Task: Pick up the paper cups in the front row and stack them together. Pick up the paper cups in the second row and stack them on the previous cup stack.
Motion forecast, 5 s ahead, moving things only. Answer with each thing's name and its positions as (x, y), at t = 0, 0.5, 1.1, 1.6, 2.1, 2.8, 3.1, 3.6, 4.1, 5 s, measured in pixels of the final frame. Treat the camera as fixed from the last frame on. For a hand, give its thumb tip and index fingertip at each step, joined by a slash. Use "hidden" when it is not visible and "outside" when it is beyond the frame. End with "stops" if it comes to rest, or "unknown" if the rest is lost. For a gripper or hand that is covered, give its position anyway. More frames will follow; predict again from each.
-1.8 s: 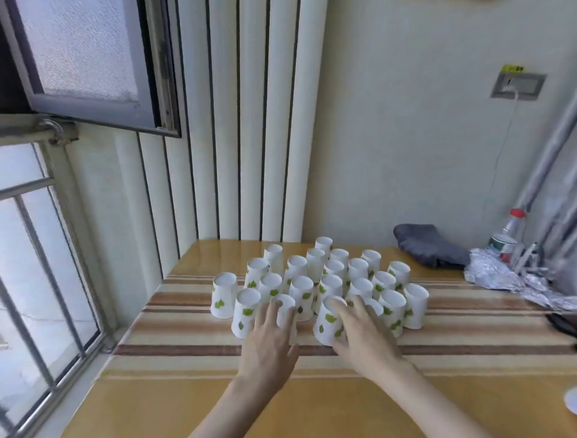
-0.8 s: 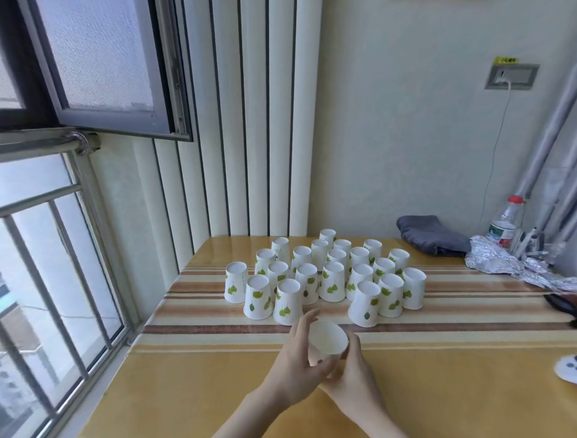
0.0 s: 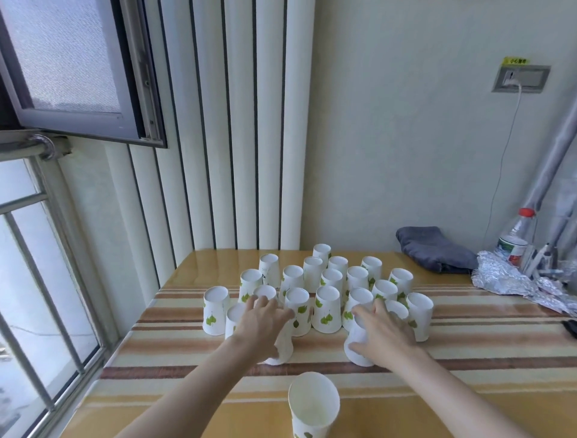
white paper cup with green leaves: (279, 339) (255, 323) (310, 381) (313, 416) hidden hidden hidden hidden hidden hidden
white paper cup with green leaves: (361, 340) (385, 349) (392, 371) (334, 360) (314, 400) (314, 400) (314, 400) (314, 400) hidden hidden
white paper cup with green leaves: (235, 322) (235, 322) (235, 322) (235, 322) (235, 322) (243, 321) (263, 313) (314, 367) (315, 417) hidden
white paper cup with green leaves: (396, 321) (396, 321) (396, 321) (396, 321) (396, 321) (392, 331) (404, 337) (401, 361) (337, 338) (313, 389)
left hand: (275, 344)/(288, 306) (270, 325)/(236, 325) (332, 415)/(306, 343) (287, 407)/(272, 351) (252, 332)/(254, 299) (250, 335)/(233, 303) (275, 314)/(246, 297) (330, 388)/(299, 334) (304, 353)/(310, 332) (224, 318)/(227, 279)
right hand: (350, 340)/(354, 310) (378, 340)/(400, 348) (377, 397)/(407, 342) (317, 395)/(341, 332) (345, 337)/(360, 305) (405, 329)/(387, 301) (400, 346)/(414, 316) (413, 375)/(395, 372) (325, 382)/(351, 328) (398, 327)/(406, 288)

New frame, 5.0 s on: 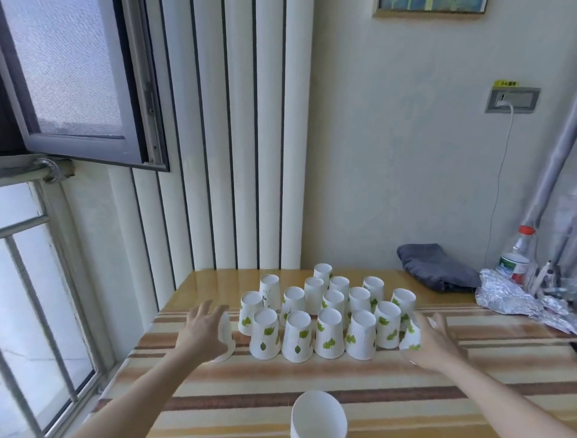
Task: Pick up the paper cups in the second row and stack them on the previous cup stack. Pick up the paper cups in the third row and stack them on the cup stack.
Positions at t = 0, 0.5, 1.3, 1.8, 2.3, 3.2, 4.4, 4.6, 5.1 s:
white paper cup with green leaves: (220, 337) (197, 344) (320, 392) hidden hidden hidden hidden hidden hidden
white paper cup with green leaves: (415, 338) (440, 355) (405, 361) (320, 411) (320, 411) (320, 411) hidden hidden hidden
white paper cup with green leaves: (264, 334) (264, 334) (264, 334) (264, 334) (271, 335) (298, 344) hidden hidden hidden
white paper cup with green leaves: (361, 335) (361, 335) (361, 335) (361, 335) (359, 333) (423, 385) (321, 396) stops
white paper cup with green leaves: (329, 333) (329, 333) (329, 333) (329, 333) (329, 333) (329, 333) (329, 333) (327, 334) (397, 347)
left hand: (225, 343)/(228, 301) (209, 355)/(182, 343) outside/(323, 380) (243, 400)/(247, 352) (258, 331)/(282, 300) (314, 367)/(282, 320) (250, 315)/(272, 285) (246, 316)/(264, 289) (265, 314)/(239, 304)
right hand: (403, 350)/(410, 309) (429, 359)/(463, 348) (393, 383)/(401, 354) outside/(330, 363) (372, 339)/(357, 308) (410, 381)/(426, 359) (342, 341)/(324, 304) (338, 341)/(318, 309) (391, 340)/(399, 353)

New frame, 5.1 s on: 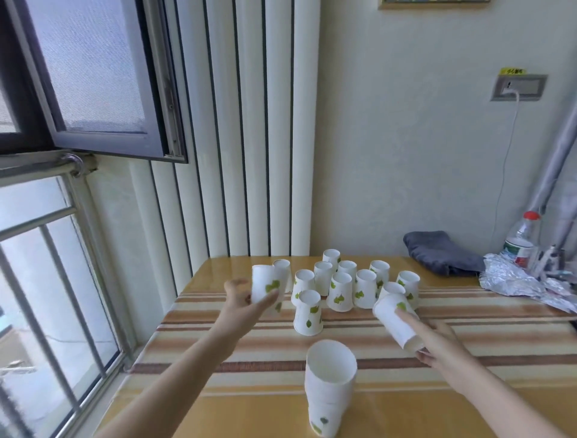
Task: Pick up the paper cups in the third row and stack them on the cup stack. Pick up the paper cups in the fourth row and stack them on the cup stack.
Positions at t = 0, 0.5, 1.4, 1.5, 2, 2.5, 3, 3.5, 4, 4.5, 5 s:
white paper cup with green leaves: (268, 288) (328, 345) hidden hidden hidden hidden hidden hidden hidden hidden hidden
white paper cup with green leaves: (399, 321) (412, 331) (330, 365) (330, 365) (330, 365) (330, 365) hidden hidden hidden hidden hidden
white paper cup with green leaves: (308, 312) (308, 312) (310, 313) (311, 314) (284, 290) (328, 326) (332, 372) hidden hidden hidden hidden
white paper cup with green leaves: (392, 294) (391, 297) (389, 301) (389, 303) (399, 312) (424, 342) (347, 327) (329, 355) stops
white paper cup with green leaves: (303, 285) (303, 285) (303, 285) (303, 285) (303, 285) (303, 285) (303, 285) (303, 285) (305, 290) (307, 273) (338, 327)
white paper cup with green leaves: (365, 289) (365, 289) (365, 289) (365, 289) (365, 289) (365, 289) (365, 289) (365, 289) (366, 295) (412, 312) (413, 319)
left hand: (279, 288)/(256, 281) (346, 375)/(326, 312) (320, 313)/(319, 283) (321, 312)/(323, 286) (295, 286)/(269, 288) (341, 352)/(328, 292) (304, 341)/(295, 313) (296, 295)/(313, 267) (289, 291)/(305, 270) (316, 280)/(313, 273) (354, 357)/(338, 313)
right hand: (394, 313)/(402, 326) (397, 344)/(415, 309) (377, 306)/(384, 285) (384, 309)/(387, 282) (392, 318)/(416, 301) (411, 345)/(427, 322) (335, 355)/(356, 293) (378, 304)/(376, 275) (375, 298)/(368, 277) (411, 309)/(407, 319) (392, 336)/(420, 287)

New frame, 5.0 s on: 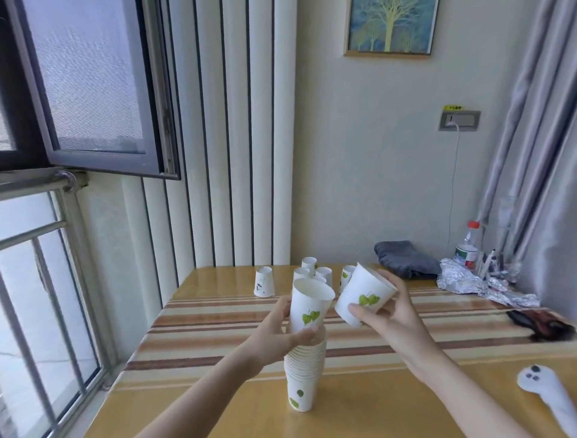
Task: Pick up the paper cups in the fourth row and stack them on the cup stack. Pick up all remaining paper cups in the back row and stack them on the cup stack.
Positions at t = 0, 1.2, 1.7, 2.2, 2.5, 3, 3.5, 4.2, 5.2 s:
white paper cup with green leaves: (364, 296) hidden (306, 332) (306, 332) hidden hidden hidden hidden hidden
white paper cup with green leaves: (263, 281) (267, 281) (249, 279) (283, 277) (309, 323) (301, 329) hidden hidden hidden
white paper cup with green leaves: hidden (314, 292) (342, 294) (378, 310) (371, 290) (311, 318) (309, 327) (306, 338) hidden
white paper cup with green leaves: (300, 275) (300, 275) (300, 275) (300, 275) (300, 275) (300, 275) (305, 281) (276, 270) (308, 326)
white paper cup with green leaves: (373, 287) (373, 287) (373, 287) (373, 287) (373, 287) (373, 287) (372, 290) (379, 290) (316, 289)
left hand: (321, 328)/(310, 298) (257, 280)/(276, 260) (254, 285)/(239, 272) (299, 295)/(277, 268) (313, 337)/(299, 291) (250, 326)/(258, 293) (292, 281)/(308, 260) (286, 270)/(268, 273) (283, 269)/(286, 270)
right hand: (349, 310)/(370, 273) (306, 287)/(309, 267) (336, 280)/(352, 288) (368, 308)/(382, 296) (362, 291)/(378, 267) (299, 335)/(315, 282) (365, 288)/(368, 265) (371, 281)/(378, 293) (303, 306)/(324, 257)

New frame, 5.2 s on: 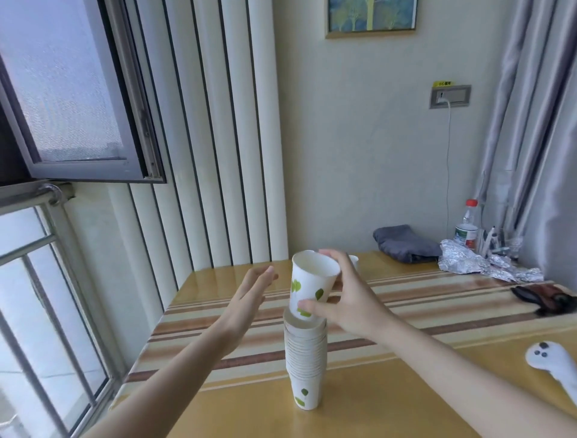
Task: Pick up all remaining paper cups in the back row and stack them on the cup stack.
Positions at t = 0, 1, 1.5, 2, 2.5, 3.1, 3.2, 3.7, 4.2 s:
white paper cup with green leaves: (311, 285) hidden hidden (303, 312) hidden hidden hidden hidden hidden
white paper cup with green leaves: hidden (309, 265) (281, 260) (286, 262) (302, 309) hidden hidden hidden hidden
white paper cup with green leaves: (352, 265) (347, 273) (369, 277) (374, 285) (325, 265) (303, 304) stops
white paper cup: (322, 273) (322, 273) (322, 273) (322, 273) (322, 273) (322, 273) (322, 273) (315, 248) (308, 243)
left hand: (274, 268)/(279, 268) (301, 265)/(322, 247) (291, 261)/(271, 258) (301, 274)/(283, 234) (266, 263)/(269, 256) (309, 276)/(334, 254) (316, 272)/(343, 259) (325, 255)/(308, 249) (267, 264)/(276, 232)
right hand: (297, 305)/(316, 251) (349, 277)/(337, 254) (358, 272)/(378, 269) (361, 287)/(375, 265) (312, 276)/(328, 235) (356, 288)/(360, 277) (356, 298)/(359, 285) (331, 261)/(341, 250) (297, 231)/(310, 205)

